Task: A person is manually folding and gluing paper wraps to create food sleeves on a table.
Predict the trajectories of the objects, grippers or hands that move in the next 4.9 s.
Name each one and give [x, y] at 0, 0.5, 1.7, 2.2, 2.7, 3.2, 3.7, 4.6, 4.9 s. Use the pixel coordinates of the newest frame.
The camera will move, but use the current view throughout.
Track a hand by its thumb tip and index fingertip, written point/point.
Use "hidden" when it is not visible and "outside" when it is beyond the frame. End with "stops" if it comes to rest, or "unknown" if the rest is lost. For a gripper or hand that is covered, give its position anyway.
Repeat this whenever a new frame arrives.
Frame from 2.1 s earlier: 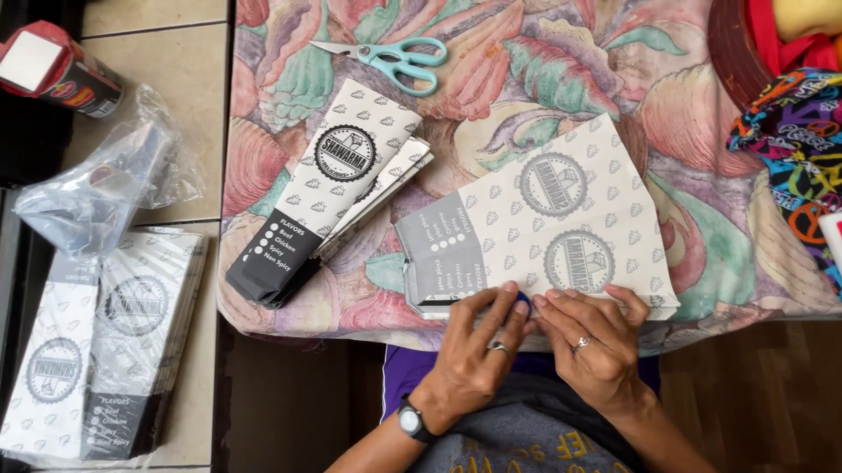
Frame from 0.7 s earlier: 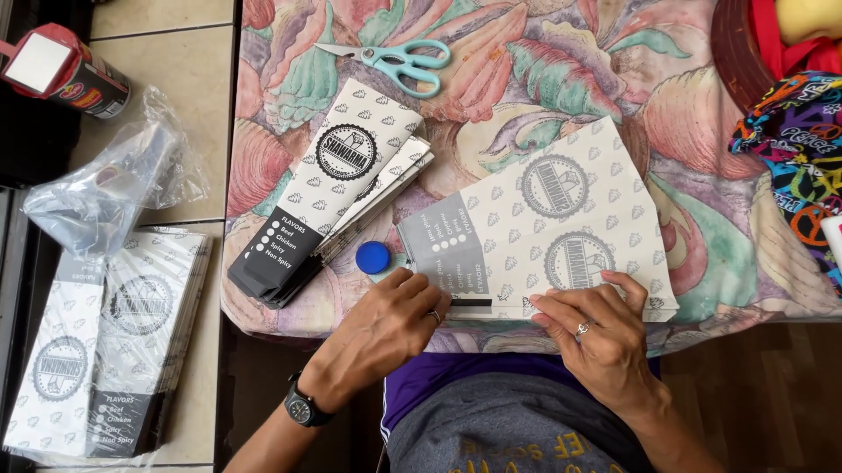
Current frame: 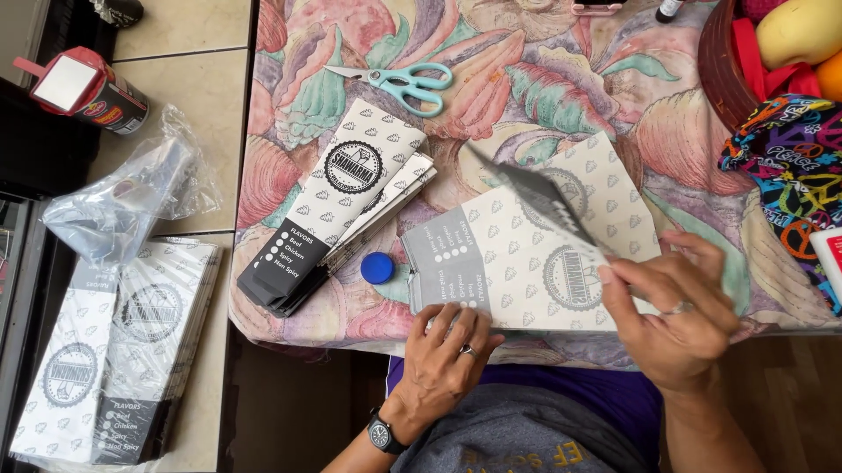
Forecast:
blue bottle cap: [378, 268] [378, 268] [378, 268] [378, 268] [378, 268] [378, 268] [378, 268] [393, 240] [483, 245]
printed shawarma paper wrap: [546, 204] [530, 234] [540, 261] [545, 265] [544, 268] [541, 268] [540, 268] [552, 259] [546, 262]
left hand: [501, 332]/[487, 317] [521, 330]/[491, 286] [449, 296]/[464, 283] [448, 287]/[459, 281] [447, 285]/[460, 277] [461, 295]/[467, 287] [465, 317]/[502, 286] [488, 336]/[537, 301] [493, 324]/[535, 294]
right hand: [610, 260]/[610, 270] [527, 279]/[533, 269] [527, 287]/[520, 279] [589, 298]/[594, 302] [632, 309]/[626, 303] [625, 306]/[623, 307] [601, 328]/[590, 301] [407, 252]/[425, 273] [526, 254]/[466, 250]

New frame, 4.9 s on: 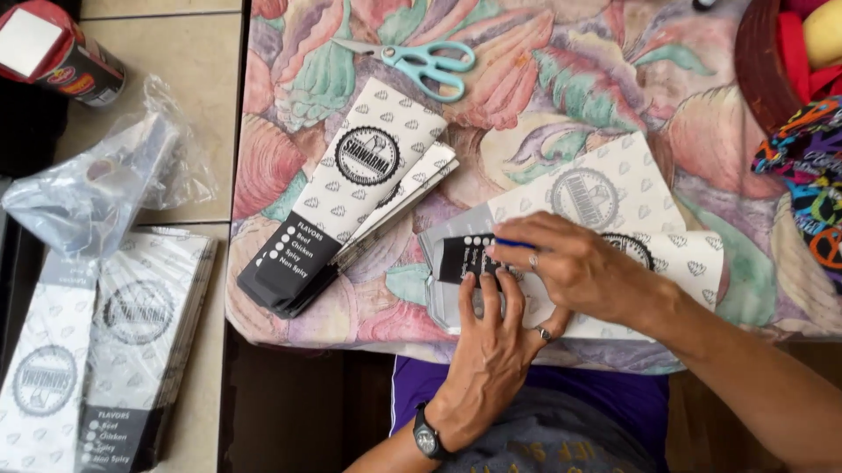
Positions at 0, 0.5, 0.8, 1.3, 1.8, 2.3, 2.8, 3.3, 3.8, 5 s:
blue bottle cap: [513, 243] [620, 216] [764, 253] [672, 295] [450, 255] [616, 242] [549, 240] [736, 243] [738, 243] [753, 247]
printed shawarma paper wrap: [579, 263] [576, 271] [580, 265] [568, 268] [576, 257] [572, 268] [560, 269] [570, 268] [354, 160] [355, 205]
left hand: [519, 326]/[566, 296] [506, 326]/[571, 294] [520, 316]/[576, 292] [518, 335]/[583, 301] [510, 331]/[576, 303] [509, 327]/[586, 299] [543, 345]/[578, 299] [495, 302]/[561, 290] [303, 180]/[310, 184] [432, 296]/[413, 252]
right hand: [556, 253]/[495, 248] [648, 236]/[599, 229] [748, 268]/[751, 235] [661, 316]/[651, 288] [446, 271]/[434, 256] [600, 257]/[594, 231] [536, 255]/[527, 231] [715, 248]/[722, 220] [716, 248]/[726, 219] [622, 341]/[627, 324]

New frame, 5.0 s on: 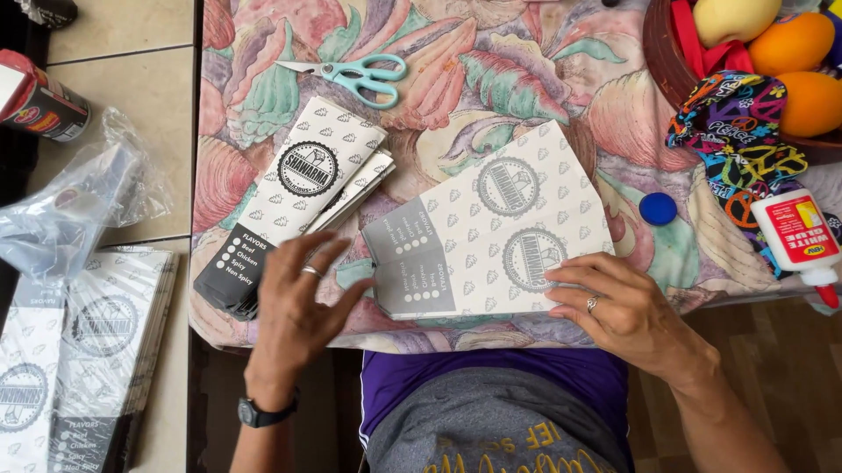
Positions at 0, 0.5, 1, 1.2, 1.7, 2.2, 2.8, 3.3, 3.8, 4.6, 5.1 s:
left hand: [372, 281]/[346, 240] [448, 321]/[441, 284] [454, 313]/[445, 293] [452, 312]/[446, 293] [453, 312]/[446, 292] [453, 309]/[446, 291] [452, 312]/[445, 304] [449, 307]/[441, 305] stops
right hand: [550, 307]/[552, 291] [555, 302]/[551, 292] [558, 300]/[549, 292] [557, 301]/[550, 292] [555, 305]/[548, 292] [553, 302]/[549, 292] [549, 295]/[549, 298] [548, 295]/[549, 298] [548, 295]/[549, 298] [537, 297]/[543, 298] [512, 302]/[517, 291]

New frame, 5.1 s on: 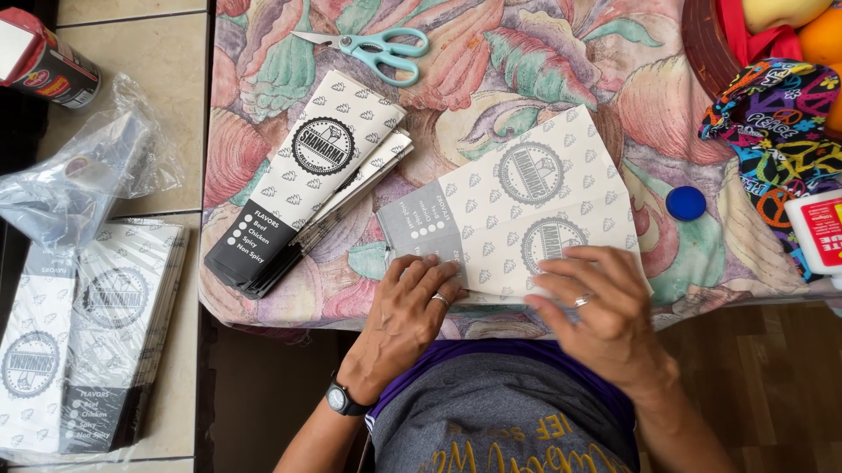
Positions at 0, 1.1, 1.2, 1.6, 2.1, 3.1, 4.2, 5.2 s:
left hand: [465, 289]/[459, 289] [411, 294]/[411, 292] [410, 294]/[406, 296] [413, 292]/[405, 293] [417, 291]/[408, 294] [446, 329]/[482, 297] [440, 312]/[523, 292] [439, 316]/[519, 292]
right hand: [530, 292]/[536, 281] [478, 289]/[486, 293] [476, 290]/[487, 292] [476, 289]/[484, 290] [478, 287]/[485, 291] [533, 293]/[539, 288] [570, 293]/[583, 288] [668, 219]/[693, 217]

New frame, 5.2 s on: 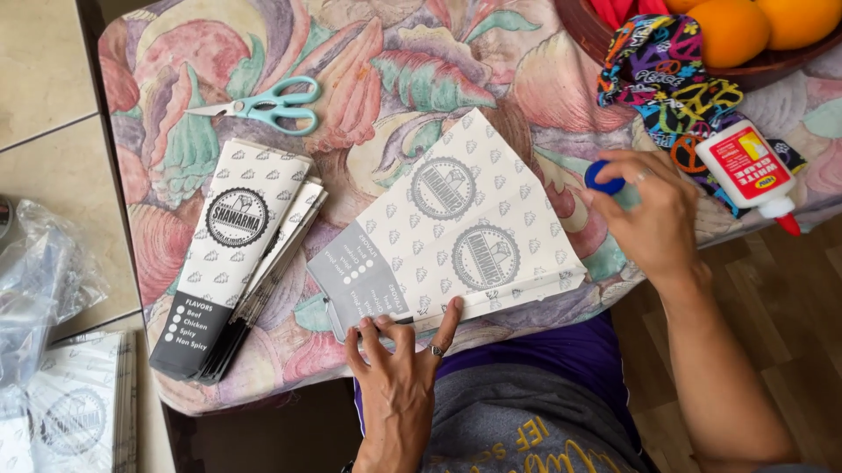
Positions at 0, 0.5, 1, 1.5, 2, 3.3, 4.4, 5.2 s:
blue bottle cap: [604, 177] [584, 273] [559, 281] [457, 314] [411, 313] [299, 314] stops
left hand: [391, 344]/[456, 302] [388, 344]/[454, 303] [398, 343]/[459, 299] [409, 335]/[417, 312] [443, 333]/[415, 312] [307, 329]/[308, 310] [422, 335]/[400, 323] [434, 330]/[401, 297]
right hand: [582, 190]/[602, 183] [568, 295]/[571, 274] [544, 301]/[545, 283] [447, 334]/[438, 310] [475, 306]/[467, 302] [470, 311]/[469, 300] [487, 265]/[494, 269] [415, 164]/[408, 153]

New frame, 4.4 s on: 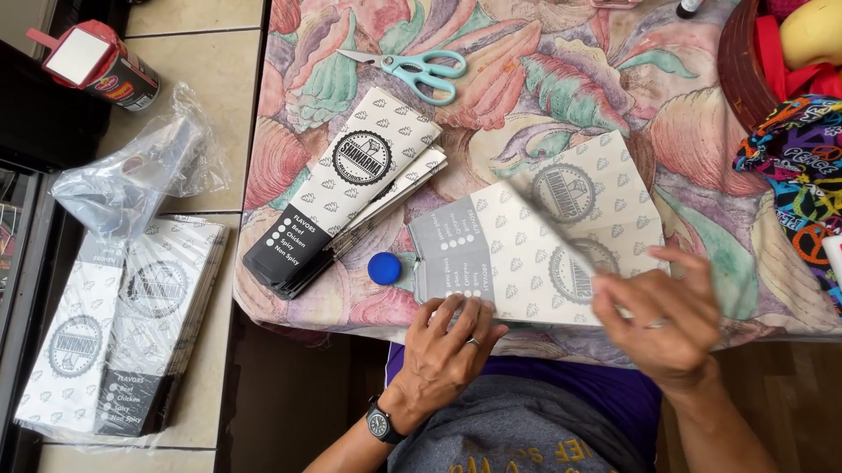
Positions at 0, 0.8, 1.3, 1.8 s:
printed shawarma paper wrap: [559, 230] [545, 234] [545, 246] [545, 258]
left hand: [506, 324]/[491, 305] [521, 322]/[496, 282] [518, 315]/[493, 277] [458, 276]/[462, 270]
right hand: [598, 279]/[603, 285] [536, 167]/[532, 155] [539, 260]/[538, 257] [523, 282]/[527, 286]

